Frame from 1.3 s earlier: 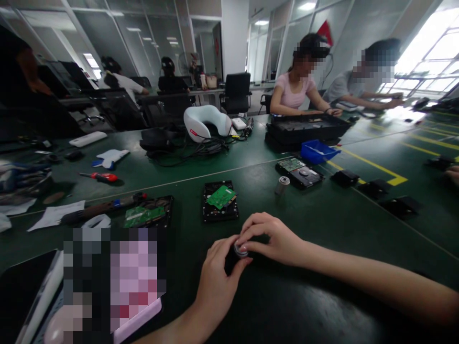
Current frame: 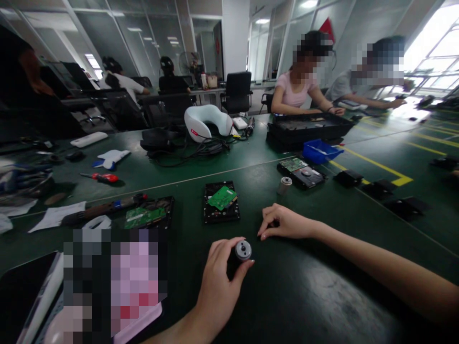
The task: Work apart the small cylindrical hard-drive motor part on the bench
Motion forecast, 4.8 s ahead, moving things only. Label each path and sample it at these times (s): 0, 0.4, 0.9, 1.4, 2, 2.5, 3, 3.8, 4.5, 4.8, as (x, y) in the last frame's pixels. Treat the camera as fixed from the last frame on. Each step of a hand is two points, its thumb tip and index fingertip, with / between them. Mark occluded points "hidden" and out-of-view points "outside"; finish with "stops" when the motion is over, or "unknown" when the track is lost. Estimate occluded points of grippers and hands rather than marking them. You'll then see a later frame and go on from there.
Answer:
right hand: (261, 239)/(258, 236) (246, 248)/(243, 247) (241, 252)/(248, 253) (266, 234)/(263, 231) (261, 233)/(257, 230) (244, 249)/(243, 247) (242, 251)/(246, 251) (265, 227)/(265, 225) (242, 253)/(243, 251) (243, 249)/(242, 246)

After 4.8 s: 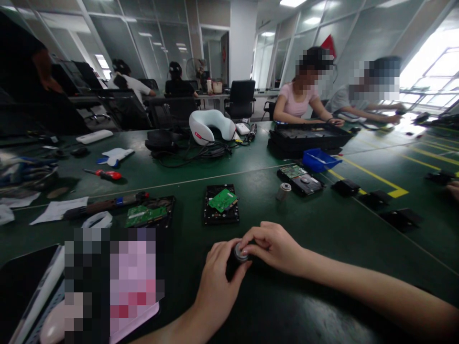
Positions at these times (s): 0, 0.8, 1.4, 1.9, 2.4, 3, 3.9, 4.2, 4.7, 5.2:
right hand: (242, 250)/(241, 247) (240, 255)/(242, 246) (254, 227)/(254, 225) (266, 232)/(261, 225) (245, 251)/(238, 247) (239, 254)/(243, 253) (268, 235)/(259, 223) (260, 231)/(256, 228) (244, 249)/(238, 249) (240, 252)/(241, 251)

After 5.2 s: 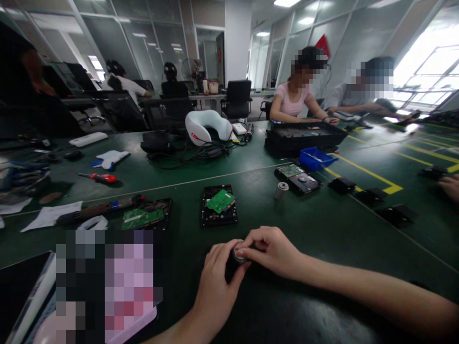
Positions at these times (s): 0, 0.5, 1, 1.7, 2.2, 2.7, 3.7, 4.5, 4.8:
right hand: (238, 254)/(239, 252) (268, 232)/(263, 228) (268, 235)/(260, 225) (241, 258)/(238, 252) (244, 259)/(235, 233) (251, 245)/(245, 212) (259, 242)/(248, 220) (249, 256)/(242, 232) (248, 256)/(239, 239)

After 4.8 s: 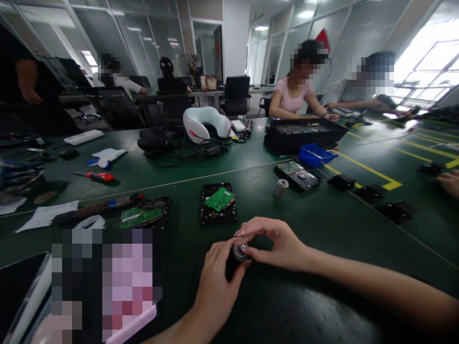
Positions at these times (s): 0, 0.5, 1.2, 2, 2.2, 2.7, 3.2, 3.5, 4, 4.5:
right hand: (248, 255)/(239, 237) (268, 238)/(278, 263) (275, 246)/(292, 265) (270, 216)/(262, 242) (268, 215)/(268, 243) (274, 243)/(292, 263) (265, 219)/(262, 235) (266, 214)/(266, 255) (252, 245)/(237, 235) (245, 249)/(240, 242)

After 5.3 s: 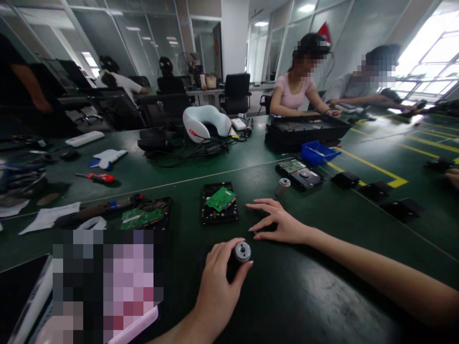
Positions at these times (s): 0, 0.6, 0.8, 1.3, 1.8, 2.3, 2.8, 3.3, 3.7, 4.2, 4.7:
right hand: (258, 240)/(251, 230) (246, 253)/(239, 246) (246, 256)/(238, 244) (244, 258)/(235, 246) (248, 258)/(237, 240) (250, 241)/(245, 234) (259, 233)/(255, 228) (258, 235)/(251, 219) (250, 256)/(241, 243) (249, 257)/(237, 240) (246, 255)/(239, 235)

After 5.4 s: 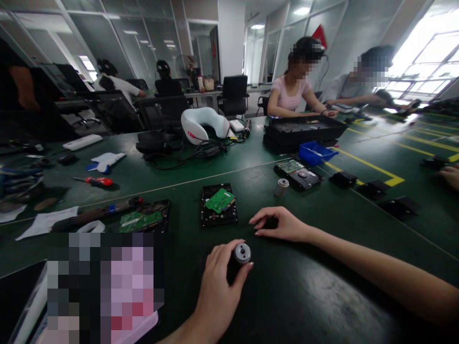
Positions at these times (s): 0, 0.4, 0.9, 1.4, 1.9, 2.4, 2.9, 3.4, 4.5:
small cylindrical metal motor: (242, 255) (241, 256) (242, 259) (263, 295) outside outside outside outside outside
left hand: (245, 262)/(243, 244) (244, 262)/(242, 244) (245, 262)/(244, 246) (263, 299)/(260, 275) outside/(275, 314) outside/(366, 308) outside unknown
right hand: (259, 237)/(251, 223) (247, 257)/(241, 243) (246, 260)/(238, 257) (264, 302)/(254, 298) outside outside outside outside outside

